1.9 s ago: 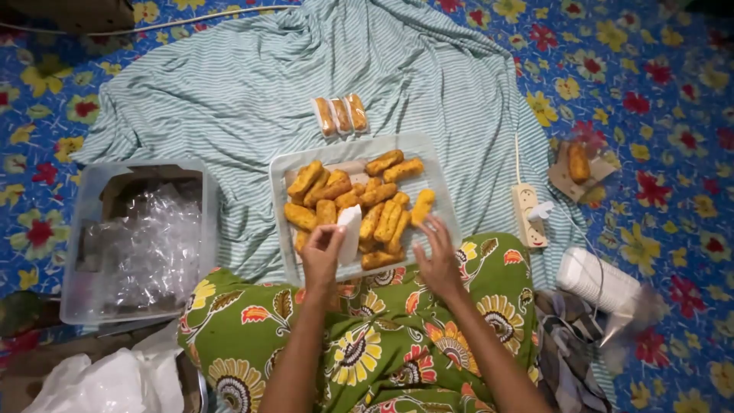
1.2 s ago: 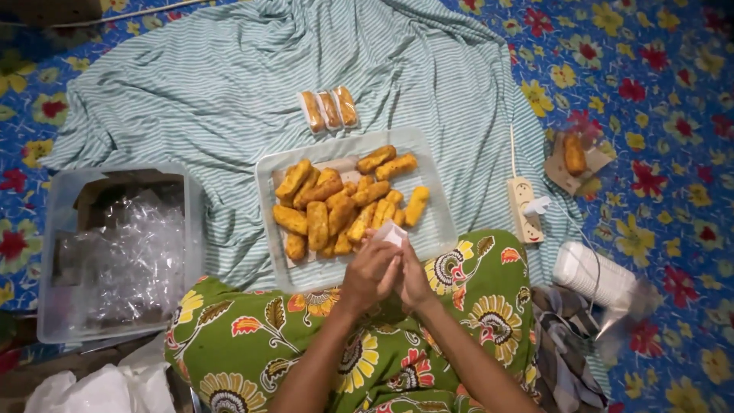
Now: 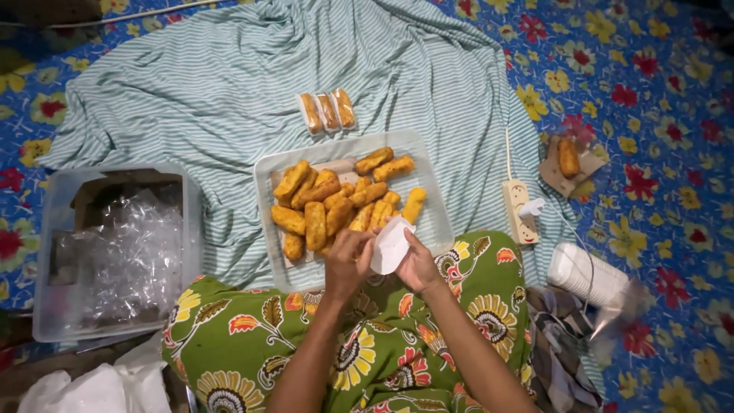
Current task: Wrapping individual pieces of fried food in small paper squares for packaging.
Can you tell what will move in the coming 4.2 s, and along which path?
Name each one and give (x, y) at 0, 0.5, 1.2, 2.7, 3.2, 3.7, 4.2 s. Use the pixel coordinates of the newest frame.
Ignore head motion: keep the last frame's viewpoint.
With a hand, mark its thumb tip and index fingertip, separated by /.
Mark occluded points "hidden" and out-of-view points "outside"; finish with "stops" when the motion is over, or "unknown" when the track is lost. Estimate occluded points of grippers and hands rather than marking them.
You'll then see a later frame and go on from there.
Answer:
white paper liner: (390, 245) (391, 247) (369, 224) (345, 232) stops
left hand: (372, 243)/(374, 239) (321, 231)/(317, 227) (350, 242)/(346, 238) (319, 247)/(299, 239) (323, 245)/(299, 242) (328, 247)/(298, 237) (325, 244)/(296, 231)
right hand: (408, 225)/(385, 221) (411, 228)/(391, 220) (403, 220)/(392, 207) (336, 204)/(328, 192) (316, 208)/(313, 205) stops

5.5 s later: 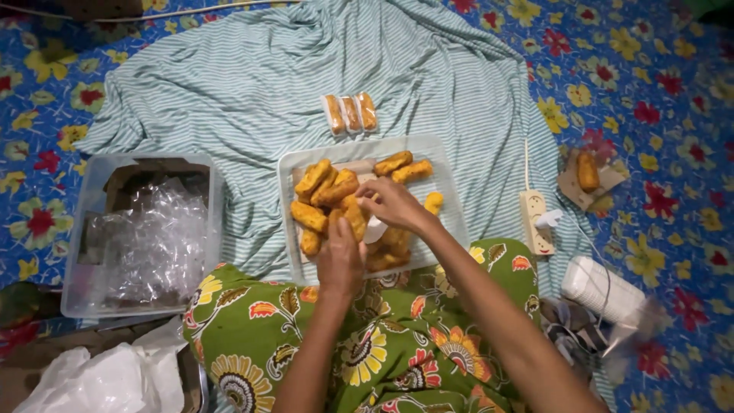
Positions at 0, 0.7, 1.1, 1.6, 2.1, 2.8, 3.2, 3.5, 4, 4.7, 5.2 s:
white paper liner: (373, 225) (386, 207) (385, 208) (381, 210) (399, 197) (429, 222) (429, 219) (442, 224) (443, 221) (416, 243) (396, 274)
breaded fried food piece: (354, 221) (385, 222) (384, 223) (379, 221) (395, 216) (425, 237) (427, 232) (437, 237) (436, 233) (413, 261) (403, 289)
left hand: (360, 241)/(345, 222) (378, 241)/(371, 228) (379, 244)/(369, 229) (380, 240)/(367, 226) (393, 237)/(380, 219) (418, 257)/(410, 241) (423, 256)/(413, 240) (432, 257)/(422, 238) (432, 254)/(421, 238) (380, 243)/(380, 246) (387, 260)/(388, 252)
right hand: (363, 203)/(358, 198) (404, 205)/(403, 197) (405, 205)/(404, 200) (394, 198)/(398, 198) (446, 176)/(405, 190) (461, 213)/(421, 207) (481, 215)/(434, 200) (501, 211)/(440, 196) (473, 213)/(433, 204) (449, 222)/(405, 229) (415, 242)/(383, 258)

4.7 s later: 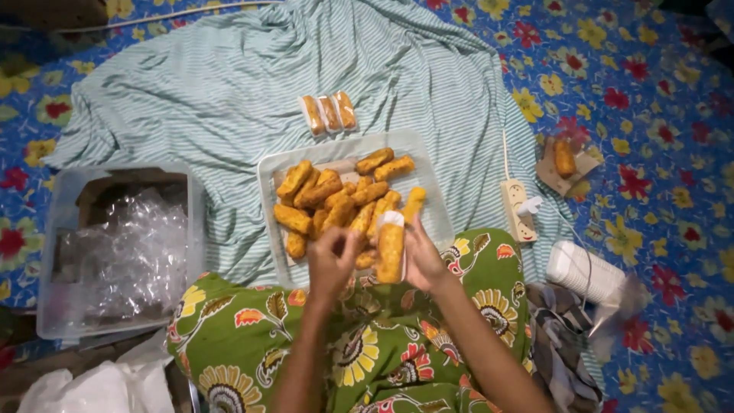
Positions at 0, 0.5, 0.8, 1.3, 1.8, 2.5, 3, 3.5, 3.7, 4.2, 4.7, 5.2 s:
white paper liner: (391, 234) (378, 267) (381, 276) (395, 233) (394, 225) (394, 219) (395, 229) (398, 232) (398, 233) (378, 222) (364, 214) (364, 214)
breaded fried food piece: (390, 252) (386, 281) (388, 285) (395, 249) (393, 241) (395, 234) (390, 239) (395, 243) (394, 243) (374, 234) (361, 227) (361, 227)
left hand: (355, 237)/(355, 240) (364, 253)/(364, 245) (363, 255)/(369, 248) (385, 273)/(378, 253) (383, 271)/(381, 260) (387, 267)/(384, 262) (392, 265)/(370, 236) (388, 259)/(383, 240) (397, 262)/(382, 240) (379, 254)/(364, 234) (365, 240)/(351, 224) (367, 243)/(350, 224)
right hand: (421, 211)/(380, 221) (391, 233)/(361, 252) (392, 231)/(362, 252) (428, 214)/(388, 220) (418, 213)/(387, 217) (411, 219)/(384, 222) (419, 214)/(388, 215) (416, 217)/(396, 220) (415, 219)/(395, 222) (413, 207)/(377, 210) (411, 203)/(381, 212) (418, 218)/(389, 218)

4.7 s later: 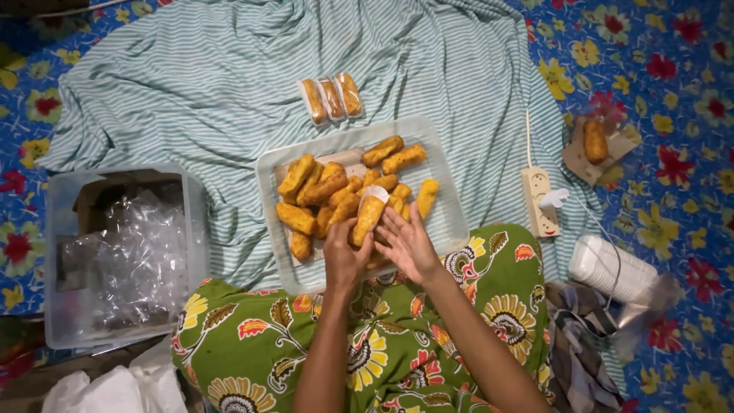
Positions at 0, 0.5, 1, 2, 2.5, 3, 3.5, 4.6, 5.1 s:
white paper liner: (370, 206) (373, 209) (370, 220) (354, 215) stops
small clear plastic bag: hidden hidden hidden hidden (116, 261) (99, 271) (247, 210) (364, 223) (372, 246)
left hand: (371, 236)/(357, 220) (373, 239)/(355, 219) (355, 230)/(344, 234) (112, 249)/(97, 246) (93, 248)/(85, 253) (34, 271)/(34, 273) (196, 224)/(198, 225) (325, 224)/(309, 200) (358, 246)/(341, 202)
right hand: (419, 201)/(387, 207) (426, 215)/(396, 213) (461, 224)/(437, 214) (446, 219)/(425, 211) (448, 217)/(427, 208) (446, 222)/(427, 212) (446, 221)/(428, 211) (406, 227)/(406, 222) (367, 234)/(367, 224)

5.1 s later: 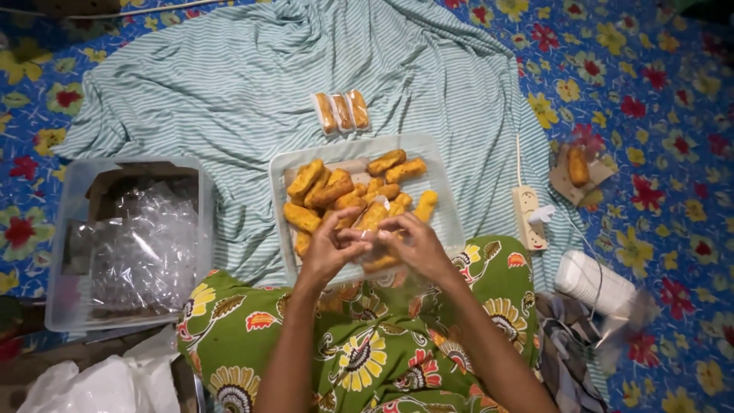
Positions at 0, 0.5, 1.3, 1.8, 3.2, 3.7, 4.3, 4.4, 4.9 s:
small clear plastic bag: (384, 250) (383, 250) (382, 246) (381, 243) (418, 234) (412, 235) (417, 235) (418, 234) (425, 238)
left hand: (371, 249)/(356, 205) (365, 239)/(358, 220) (361, 237)/(359, 235) (368, 238)/(365, 230) (388, 247)/(392, 239) (388, 253)/(386, 251) (400, 253)/(404, 241) (398, 255)/(406, 245) (410, 261)/(411, 240)
right hand: (380, 238)/(380, 228) (391, 234)/(391, 232) (395, 236)/(397, 222) (379, 251)/(397, 207) (448, 209)/(426, 192) (442, 216)/(419, 198) stops

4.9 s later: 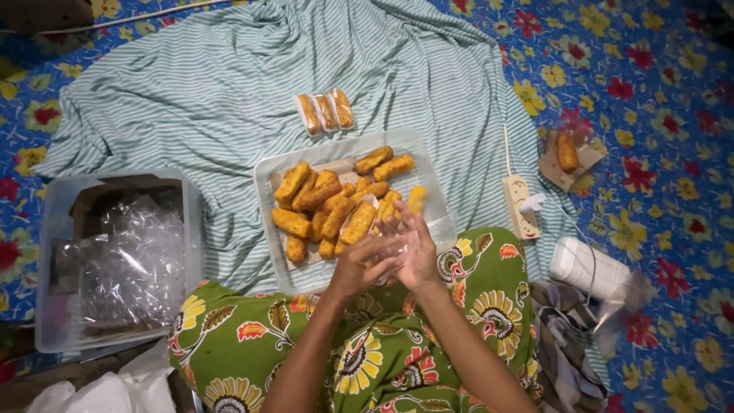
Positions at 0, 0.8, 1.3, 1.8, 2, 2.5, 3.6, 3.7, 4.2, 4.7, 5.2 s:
white paper liner: (361, 215) (361, 215) (361, 215) (361, 215) (361, 215) (365, 210) (369, 217) (369, 216) (366, 218) (366, 217) (394, 258)
breaded fried food piece: (358, 223) (358, 223) (358, 223) (358, 223) (358, 223) (359, 221) (363, 229) (362, 228) (360, 231) (355, 230) (376, 267)
small clear plastic bag: (407, 237) (417, 241) (413, 243) (430, 229) (432, 228) (429, 232) (400, 239) (401, 238) (400, 239) (434, 217) (447, 216)
left hand: (395, 262)/(393, 240) (392, 259)/(391, 241) (391, 262)/(391, 251) (372, 249)/(343, 211) (368, 247)/(344, 209) (363, 240)/(346, 214) (368, 239)/(354, 223) (371, 241)/(351, 220) (372, 246)/(358, 228) (363, 240)/(352, 220) (376, 282)/(376, 254)
right hand: (422, 214)/(398, 202) (426, 212)/(407, 207) (434, 212)/(415, 207) (456, 208)/(438, 201) (455, 208)/(437, 203) (451, 210)/(432, 205) (414, 219)/(396, 220) (413, 217)/(395, 218) (409, 215)/(391, 217) (454, 194)/(429, 190) (467, 193)/(441, 184)

